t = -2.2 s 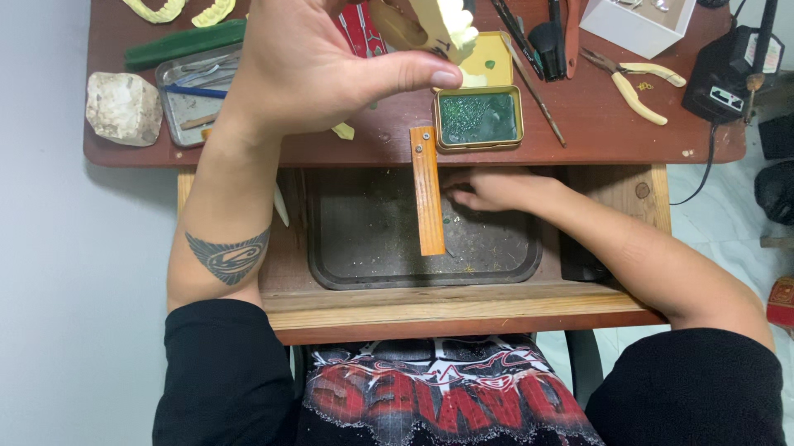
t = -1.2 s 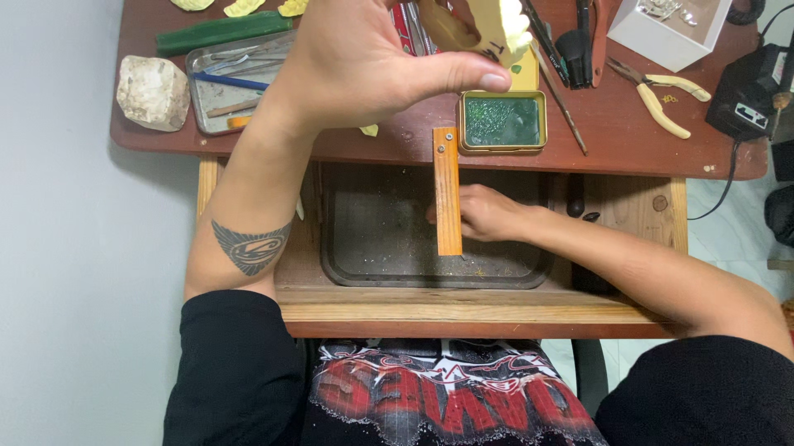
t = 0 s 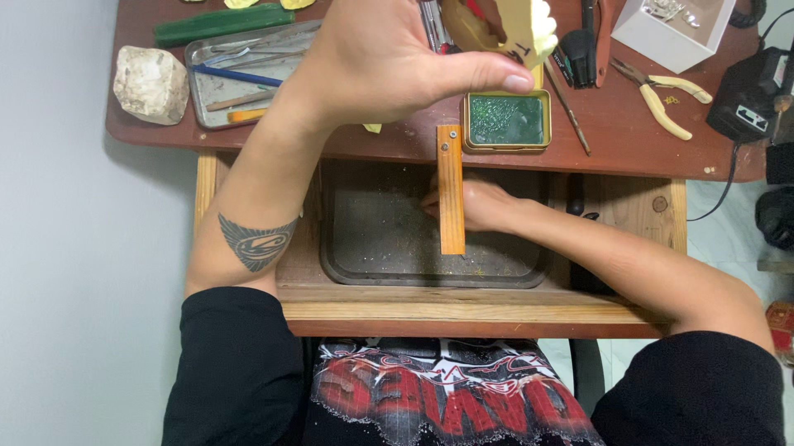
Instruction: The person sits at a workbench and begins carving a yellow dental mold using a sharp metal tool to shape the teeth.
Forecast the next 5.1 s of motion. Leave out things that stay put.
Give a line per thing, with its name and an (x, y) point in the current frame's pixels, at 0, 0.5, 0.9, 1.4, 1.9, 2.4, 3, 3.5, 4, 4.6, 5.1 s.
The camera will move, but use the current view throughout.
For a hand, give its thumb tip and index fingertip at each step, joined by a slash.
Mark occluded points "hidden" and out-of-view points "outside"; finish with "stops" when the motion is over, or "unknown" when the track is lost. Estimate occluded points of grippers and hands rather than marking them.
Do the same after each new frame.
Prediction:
small green wax scrap: hidden hidden (474, 235) (500, 263) hidden hidden hidden (509, 251) hidden hidden (472, 229)
left hand: (530, 80)/(519, 41) (529, 84)/(518, 44) (524, 84)/(512, 31) (526, 82)/(520, 43) (526, 79)/(512, 41) (517, 79)/(491, 33) (519, 76)/(494, 25) (523, 86)/(502, 33) (520, 78)/(494, 32) (514, 79)/(502, 5) (511, 75)/(491, 11)
right hand: (433, 212)/(424, 207) (415, 198)/(408, 196) (490, 242)/(476, 234) (504, 258)/(511, 254) (495, 216)/(491, 210) (462, 198)/(443, 196) (474, 227)/(470, 221) (510, 262)/(518, 251) (488, 226)/(484, 223) (459, 205)/(446, 202) (477, 232)/(465, 230)

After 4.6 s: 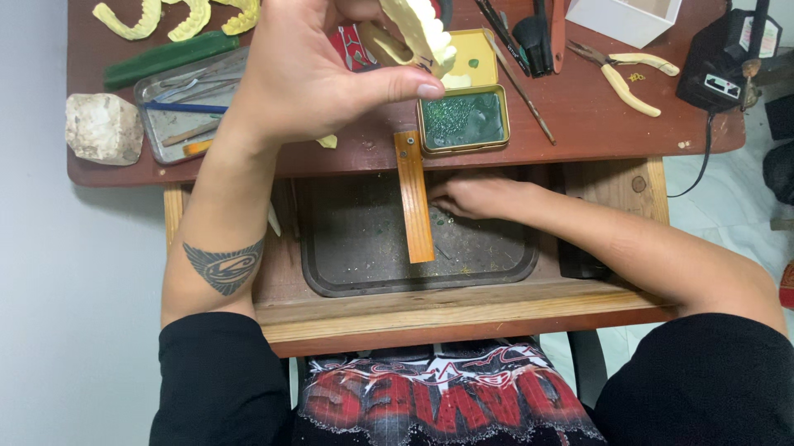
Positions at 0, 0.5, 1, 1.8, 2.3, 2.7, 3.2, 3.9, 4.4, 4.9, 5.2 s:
yellow dental mold: (422, 33) (422, 34) (428, 39) (436, 41) (430, 34) (429, 37) (423, 31) (429, 32) (345, 10) outside (328, 253)
small green wax scrap: hidden (445, 231) hidden hidden hidden (458, 232) (473, 236) (475, 228) (462, 227) hidden hidden
left hand: (437, 90)/(409, 19) (438, 84)/(404, 23) (446, 89)/(418, 43) (449, 87)/(426, 48) (445, 81)/(413, 37) (446, 84)/(423, 47) (445, 89)/(422, 41) (447, 87)/(428, 41) unknown
right hand: (438, 205)/(426, 202) (449, 234)/(438, 233) (437, 248)/(437, 228) (446, 213)/(439, 202) (441, 237)/(439, 229) (467, 236)/(461, 232) (485, 237)/(466, 227) (491, 236)/(470, 222) (469, 236)/(457, 224) (445, 232)/(441, 225) (449, 221)/(446, 218)

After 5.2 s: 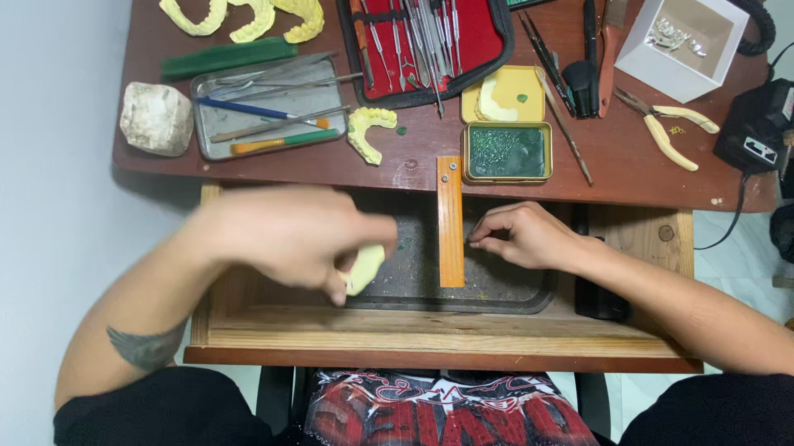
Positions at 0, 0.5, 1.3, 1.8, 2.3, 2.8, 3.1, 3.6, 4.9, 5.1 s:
yellow dental mold: (363, 269) (398, 280) (394, 287) (394, 286) (394, 293) (438, 185) (542, 156) (559, 176) (549, 189) (547, 192)
green wax tooth cap: hidden hidden hidden (428, 74) (443, 133) (520, 193) (601, 170) (613, 243) (598, 219) (602, 216)
left hand: (339, 303)/(367, 257) (374, 294)/(401, 264) (374, 313)/(402, 275) (373, 310)/(400, 273) (374, 322)/(404, 286) (437, 225)/(444, 150) (529, 205)/(551, 94) (554, 221)/(558, 110) (552, 234)/(554, 144) (555, 245)/(551, 148)
right hand: (475, 247)/(472, 244) (467, 242)/(462, 235) (416, 92)/(410, 79) (446, 82)/(437, 67) (464, 132)/(452, 125) (533, 191)/(541, 164) (632, 192)/(625, 161) (624, 263)/(632, 235) (602, 220)/(609, 198) (605, 219)/(608, 202)

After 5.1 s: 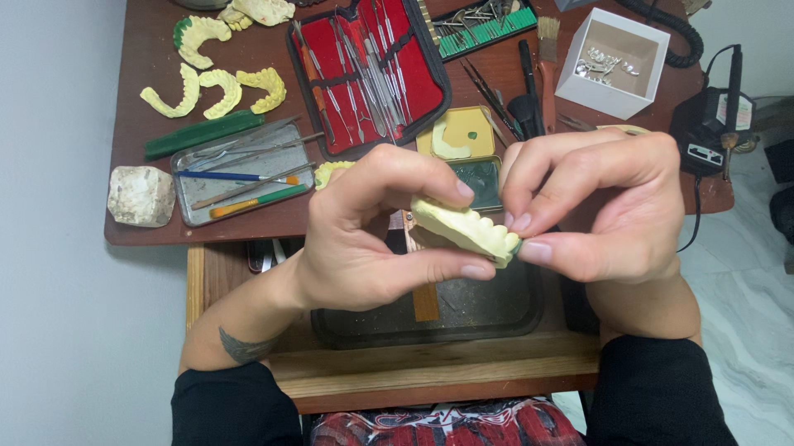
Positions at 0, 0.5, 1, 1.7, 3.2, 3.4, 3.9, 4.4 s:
yellow dental mold: (464, 232) (468, 227) (476, 240) (490, 262) (493, 277) (498, 274) (497, 272) (511, 254)
green wax tooth cap: (515, 248) (515, 243) (509, 266) (499, 302) (481, 302) (475, 284) (477, 267) (477, 286)
left hand: (482, 277)/(456, 195) (482, 267)/(456, 189) (486, 273)/(504, 265) (473, 317)/(489, 313) (458, 313)/(475, 315) (459, 307)/(474, 300) (453, 284)/(466, 284) (445, 289)/(470, 294)
right hand: (518, 250)/(519, 235) (525, 244)/(522, 228) (504, 265)/(515, 239) (508, 312)/(506, 280) (504, 289)/(505, 259) (509, 292)/(513, 256) (506, 292)/(525, 266) (514, 315)/(509, 308)

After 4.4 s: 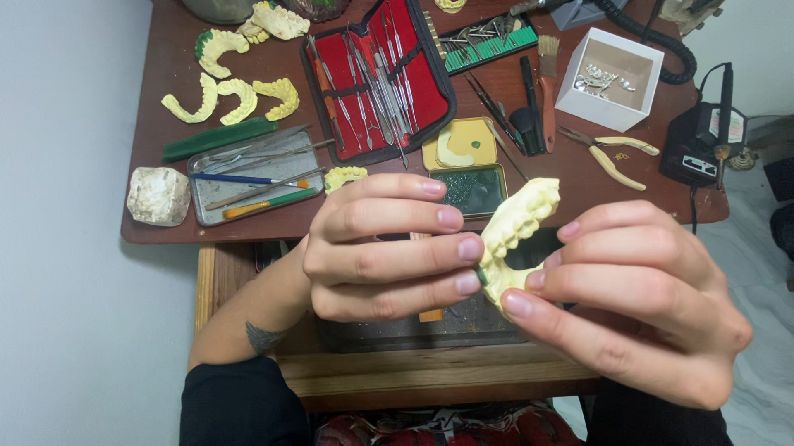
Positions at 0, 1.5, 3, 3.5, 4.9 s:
yellow dental mold: (511, 245) (516, 247) (485, 274) stops
green wax tooth cap: (480, 275) (477, 283) (504, 265) (502, 265) hidden
left hand: (450, 277)/(474, 281) (468, 290)/(470, 286) (494, 300)/(462, 271) (494, 305)/(464, 277) (477, 321)/(491, 326)
right hand: (515, 303)/(510, 297) (514, 299)/(502, 302) (502, 283)/(516, 259) (493, 286)/(515, 258) (543, 288)/(526, 284)

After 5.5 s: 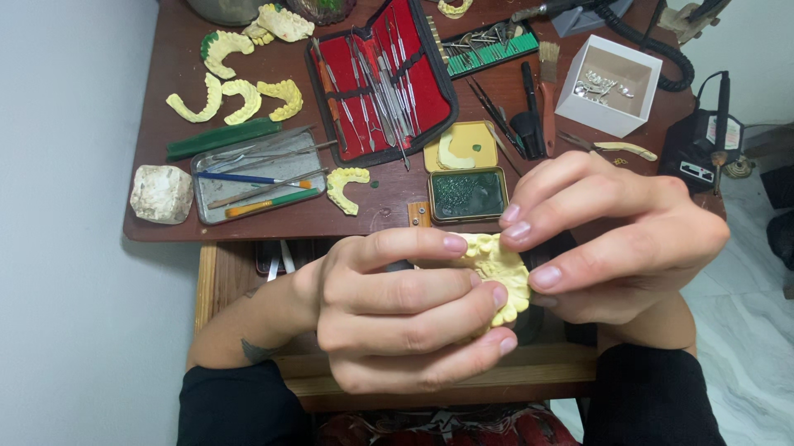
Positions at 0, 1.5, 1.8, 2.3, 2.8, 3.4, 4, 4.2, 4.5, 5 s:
yellow dental mold: (496, 273) (491, 224) (470, 243) (467, 271) (464, 302) (496, 317) (501, 316) (498, 294) (496, 245) (421, 193)
left hand: (488, 338)/(506, 341) (467, 236)/(502, 189) (483, 248)/(511, 196) (484, 284)/(487, 209) (483, 294)/(474, 275) (483, 344)/(489, 348) (495, 328)/(502, 334) (485, 300)/(496, 298) (497, 229)/(511, 218) (443, 177)/(416, 161)
right hand: (541, 293)/(535, 275) (509, 229)/(511, 247) (495, 218)/(519, 220) (551, 232)/(590, 219) (502, 276)/(522, 242) (537, 304)/(516, 297) (547, 295)/(517, 285) (511, 264)/(514, 240) (499, 190)/(527, 177) (739, 48)/(762, 54)

